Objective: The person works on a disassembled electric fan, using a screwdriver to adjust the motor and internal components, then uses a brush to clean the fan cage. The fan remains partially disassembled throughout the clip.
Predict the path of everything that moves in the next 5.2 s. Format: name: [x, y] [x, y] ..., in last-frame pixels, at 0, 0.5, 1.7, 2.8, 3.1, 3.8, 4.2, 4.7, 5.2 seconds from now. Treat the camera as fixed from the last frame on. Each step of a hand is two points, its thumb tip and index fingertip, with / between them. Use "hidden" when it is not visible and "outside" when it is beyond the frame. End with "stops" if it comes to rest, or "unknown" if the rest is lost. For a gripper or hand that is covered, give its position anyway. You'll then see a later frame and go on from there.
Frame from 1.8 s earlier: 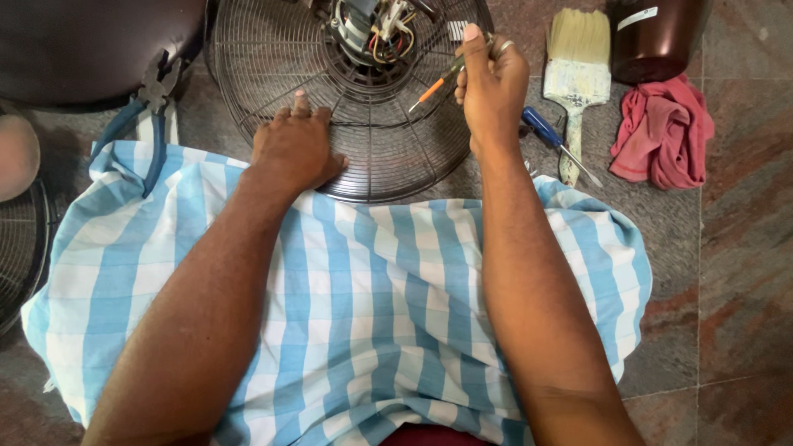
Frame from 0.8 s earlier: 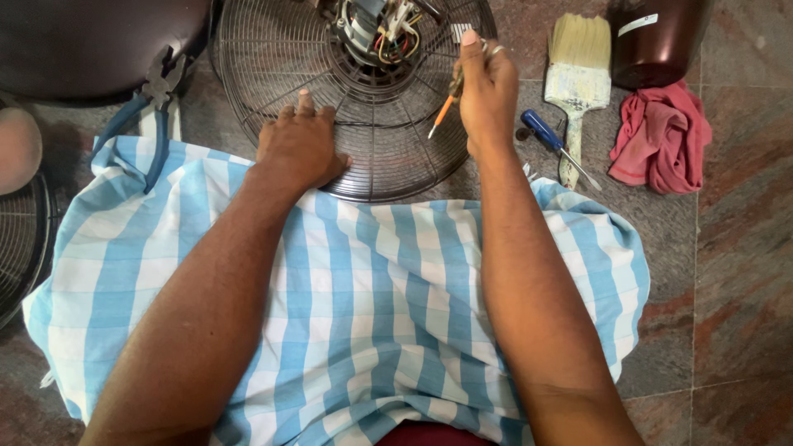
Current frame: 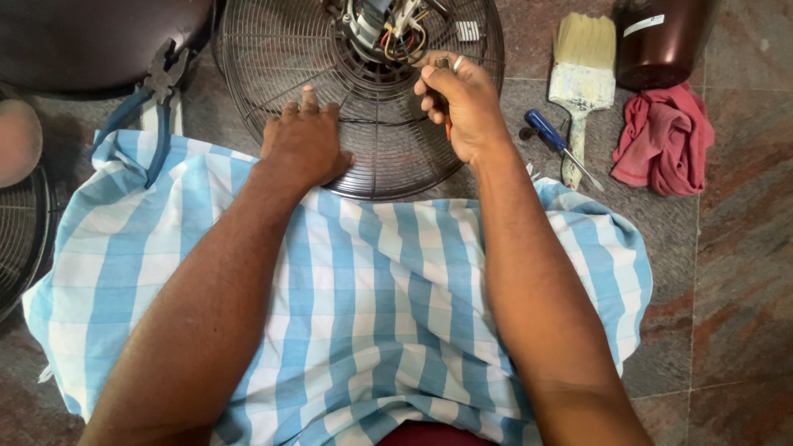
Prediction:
small orange-shafted tester screwdriver: [445, 107] [445, 103] hidden [514, 122] stops
wide white paintbrush: [581, 90] [581, 90] [581, 90] [581, 90] [587, 93] [642, 25] outside [491, 264] [469, 156]
left hand: [354, 159]/[330, 100] [355, 157]/[331, 101] [357, 159]/[333, 99] [356, 161]/[334, 101] [357, 161]/[335, 102] [358, 161]/[335, 101] [358, 158]/[336, 103] [384, 92]/[389, 82] [373, 102]/[376, 74]
right hand: [427, 69]/[422, 65] [427, 72]/[426, 68] [446, 76]/[452, 52] [591, 105]/[602, 106] [574, 133]/[592, 137] [619, 72]/[617, 68] [661, 26]/outside [546, 169]/[524, 152] [501, 165]/[486, 90]

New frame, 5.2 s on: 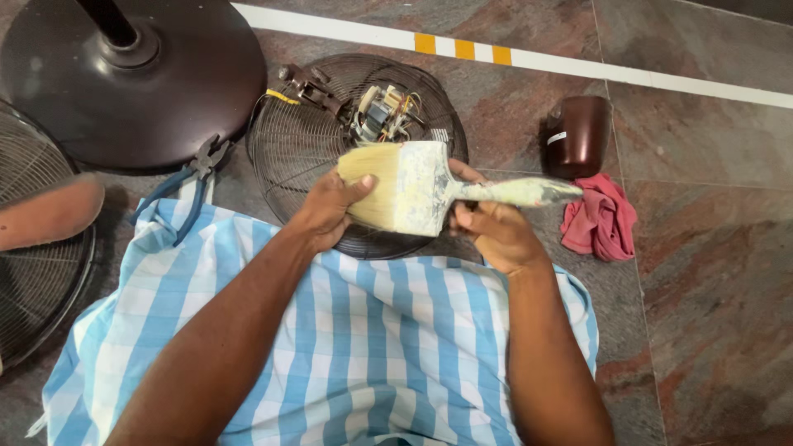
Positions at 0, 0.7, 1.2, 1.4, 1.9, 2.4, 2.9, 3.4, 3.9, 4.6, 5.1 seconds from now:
wide white paintbrush: [436, 190] [464, 206] [432, 195] [446, 185] [456, 190] [418, 213] [363, 215] [347, 205] [348, 197] [365, 189] [465, 171]
left hand: [373, 178]/[375, 161] [377, 234]/[363, 200] [374, 239]/[362, 213] [375, 242]/[364, 209] [374, 246]/[362, 212] [376, 253]/[364, 220] [372, 264]/[370, 233] [378, 258]/[376, 213] [379, 247]/[381, 210] [374, 257]/[370, 218] [381, 264]/[371, 223]
right hand: [464, 218]/[452, 171] [444, 204]/[450, 178] [437, 191]/[439, 168] [459, 170]/[456, 164] [450, 168]/[446, 155] [425, 210]/[406, 192] [372, 222]/[367, 182] [360, 212]/[354, 172] [354, 205]/[352, 162] [383, 187]/[376, 157] [441, 173]/[449, 166]

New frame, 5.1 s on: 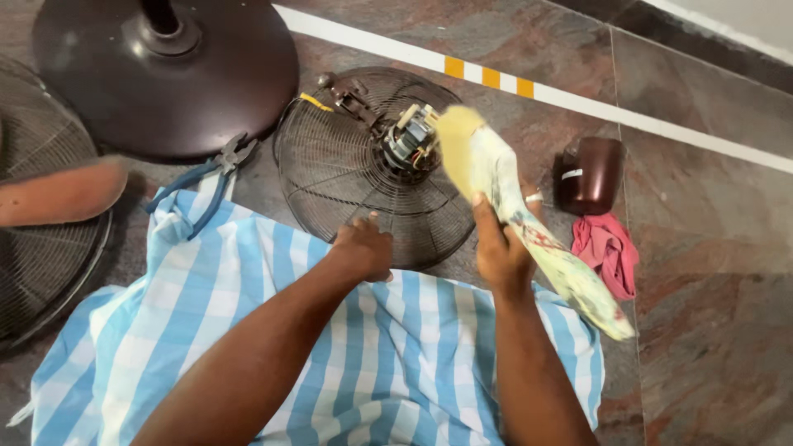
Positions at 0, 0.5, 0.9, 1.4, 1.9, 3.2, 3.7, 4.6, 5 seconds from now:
wide white paintbrush: [511, 201] [548, 127] [564, 41] [503, 69] [483, 64] [603, 149] [562, 156] [569, 167] [514, 172]
right hand: [471, 198]/[478, 191] [507, 152]/[531, 130] [512, 93]/[527, 59] [495, 96]/[504, 61] [490, 96]/[460, 63] [580, 148]/[608, 124] [532, 162]/[551, 151] [539, 172]/[560, 163] [517, 162]/[511, 160]

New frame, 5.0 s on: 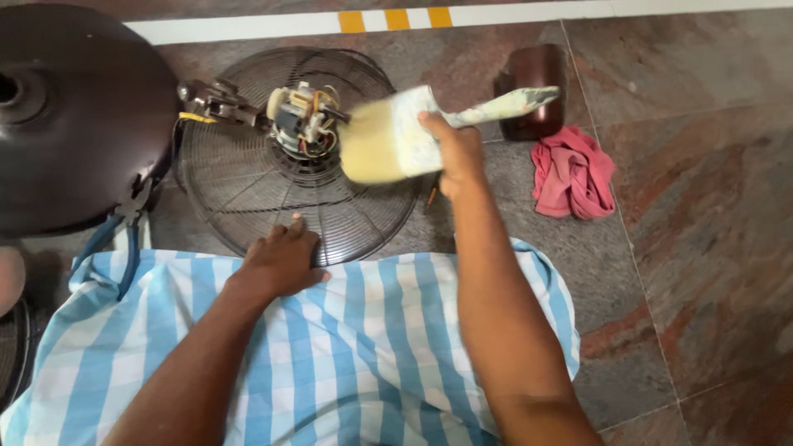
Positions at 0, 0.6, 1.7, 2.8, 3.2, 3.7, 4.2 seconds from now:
wide white paintbrush: [428, 128] [415, 123] [415, 118] [421, 122] [411, 114] [397, 116] [411, 120]
right hand: [423, 116]/[423, 114] [414, 112]/[404, 111] [425, 104]/[419, 105] [434, 109]/[425, 114] [423, 98]/[416, 104] [411, 102]/[404, 108] [419, 105]/[411, 112]

